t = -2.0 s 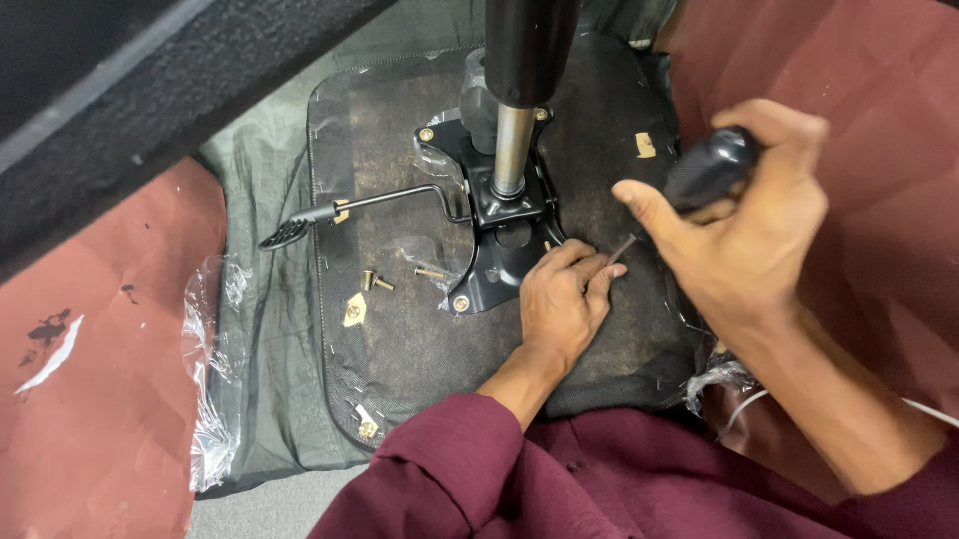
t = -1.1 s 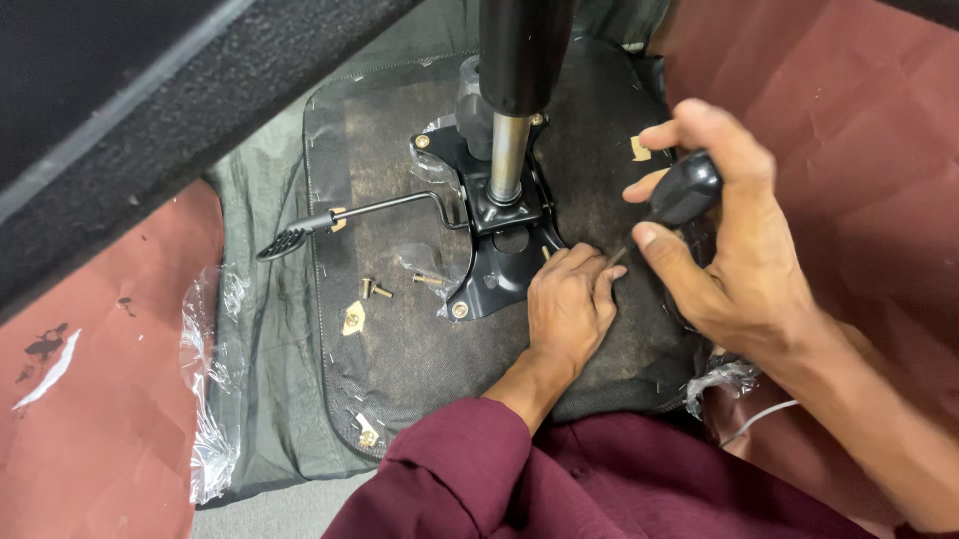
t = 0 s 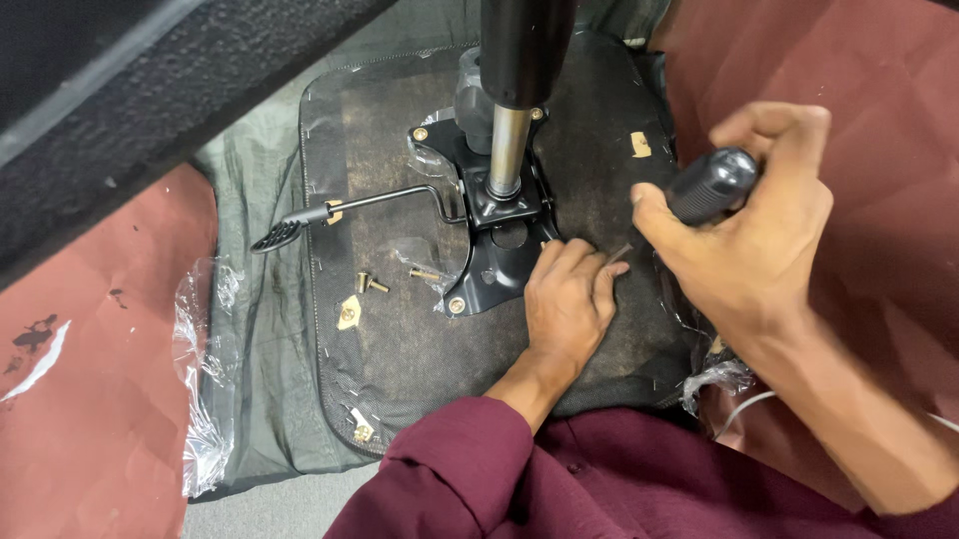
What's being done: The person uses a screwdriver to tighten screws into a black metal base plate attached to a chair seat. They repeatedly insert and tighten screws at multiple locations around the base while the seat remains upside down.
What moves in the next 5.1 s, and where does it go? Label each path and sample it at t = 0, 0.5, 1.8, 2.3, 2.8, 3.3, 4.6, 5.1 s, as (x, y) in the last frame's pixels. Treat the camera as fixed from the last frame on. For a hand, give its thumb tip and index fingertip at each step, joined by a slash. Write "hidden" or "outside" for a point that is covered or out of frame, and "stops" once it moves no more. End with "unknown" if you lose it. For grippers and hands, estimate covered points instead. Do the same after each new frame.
black-handled screwdriver: (689, 202) (690, 207) (681, 193) (659, 201) (652, 193) (681, 209) (665, 204) (669, 202)
right hand: (643, 179)/(737, 132) (639, 183)/(712, 136) (642, 198)/(731, 130) (623, 214)/(678, 127) (639, 214)/(685, 116) (637, 198)/(743, 155) (636, 215)/(689, 132) (640, 227)/(702, 120)

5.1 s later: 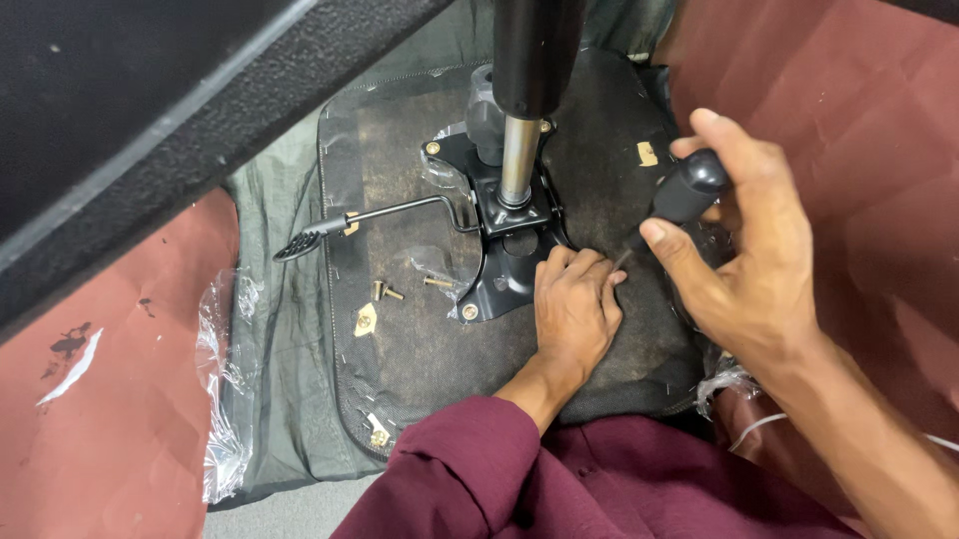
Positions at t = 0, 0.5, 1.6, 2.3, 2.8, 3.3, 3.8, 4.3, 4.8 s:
black-handled screwdriver: (676, 202) (682, 198) (688, 206) (710, 214) (696, 207) (673, 199) (674, 201) (695, 209) (705, 202)
right hand: (648, 227)/(705, 123) (641, 207)/(719, 137) (646, 213)/(748, 147) (652, 202)/(753, 152) (644, 220)/(721, 144) (659, 226)/(705, 136) (644, 236)/(707, 143) (637, 228)/(723, 143) (671, 201)/(739, 132)

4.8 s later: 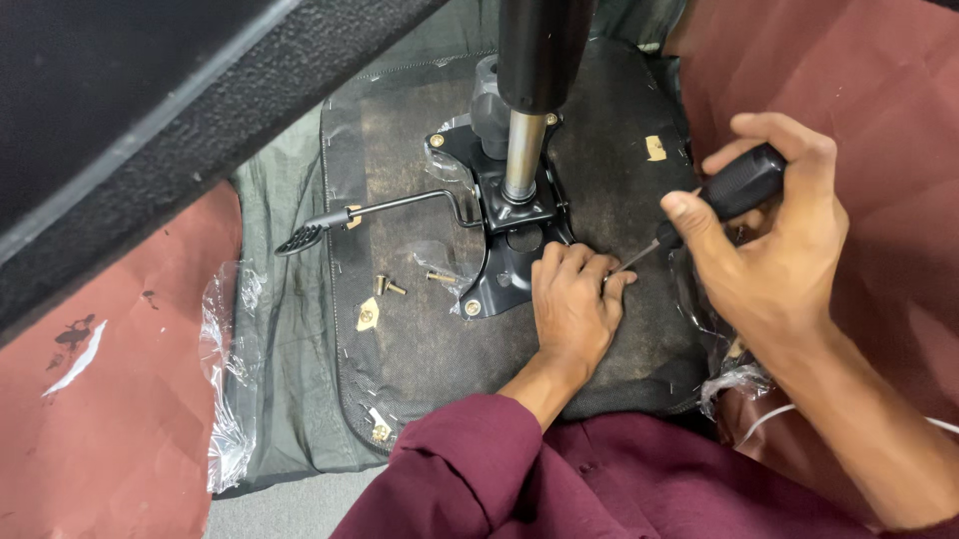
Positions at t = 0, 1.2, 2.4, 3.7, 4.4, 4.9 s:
black-handled screwdriver: (713, 201) (690, 201) (705, 207) (704, 214) (700, 209) (701, 187)
left hand: (627, 272)/(617, 268) (622, 270)/(624, 253) (619, 277)/(630, 251) (624, 274)/(627, 256) (619, 275)/(627, 249) (617, 278)/(621, 261)
right hand: (678, 199)/(751, 128) (663, 218)/(724, 139) (663, 216)/(732, 147) (670, 218)/(725, 151) (658, 210)/(759, 155) (689, 207)/(749, 117)

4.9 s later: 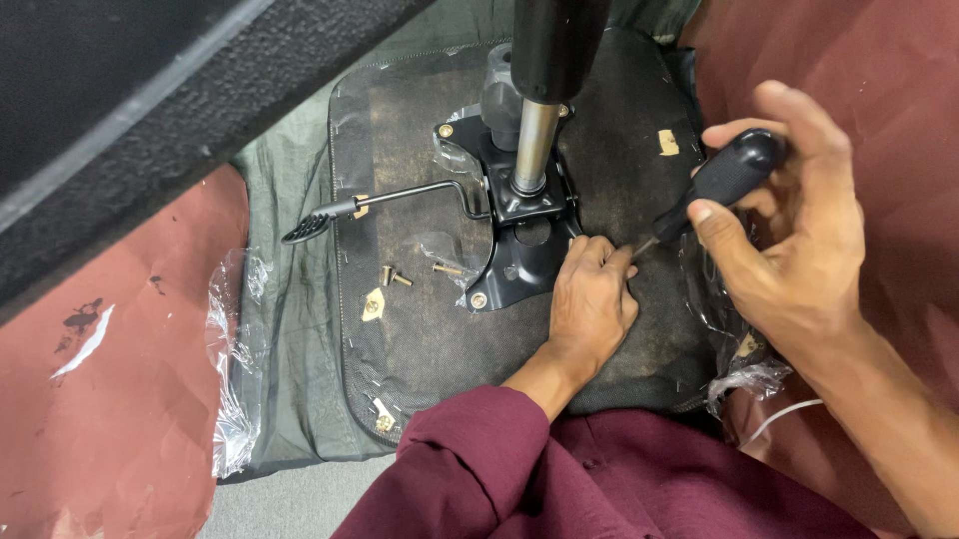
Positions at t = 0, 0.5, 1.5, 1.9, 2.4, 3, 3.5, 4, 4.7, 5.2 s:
black-handled screwdriver: (716, 186) (721, 210) (710, 186) (729, 212) (700, 193) (710, 192) (724, 194) (688, 177) (704, 177) (735, 204)
right hand: (703, 205)/(768, 114) (666, 203)/(766, 154) (689, 203)/(746, 106) (680, 197)/(791, 159) (670, 213)/(746, 133) (680, 224)/(744, 126) (680, 195)/(784, 154) (685, 204)/(730, 102) (666, 208)/(731, 101) (675, 192)/(778, 150)

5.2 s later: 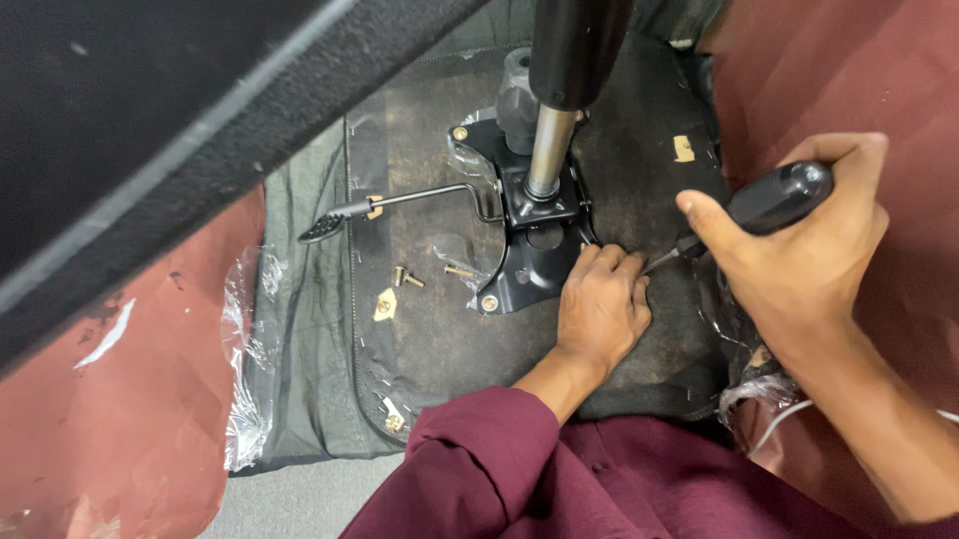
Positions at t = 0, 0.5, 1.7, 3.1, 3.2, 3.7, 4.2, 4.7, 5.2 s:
black-handled screwdriver: (751, 211) (714, 206) (724, 197) (754, 209) (754, 211) (720, 211) (703, 203) (707, 207) (789, 201)
right hand: (690, 198)/(796, 158) (678, 216)/(761, 154) (701, 215)/(752, 134) (715, 213)/(803, 161) (713, 210)/(795, 162) (689, 226)/(746, 146) (667, 209)/(726, 147) (666, 206)/(738, 147) (753, 193)/(826, 136)

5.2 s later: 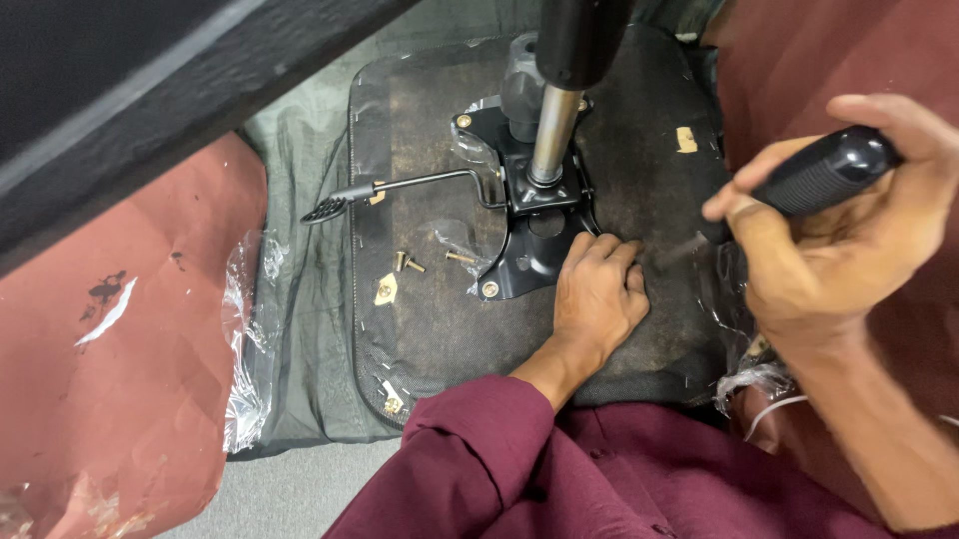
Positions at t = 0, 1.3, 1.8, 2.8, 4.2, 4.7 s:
black-handled screwdriver: (794, 186) (687, 241) (676, 172) (663, 133) (665, 280) (682, 278)
left hand: (636, 268)/(640, 243) (542, 260)/(541, 215) (506, 252)/(493, 208) (507, 251)/(486, 205) (419, 266)/(424, 248) (472, 260)/(471, 232)
right hand: (758, 178)/(834, 118) (653, 244)/(709, 118) (649, 197)/(831, 31) (632, 144)/outside (665, 234)/(685, 188) (695, 235)/(720, 193)

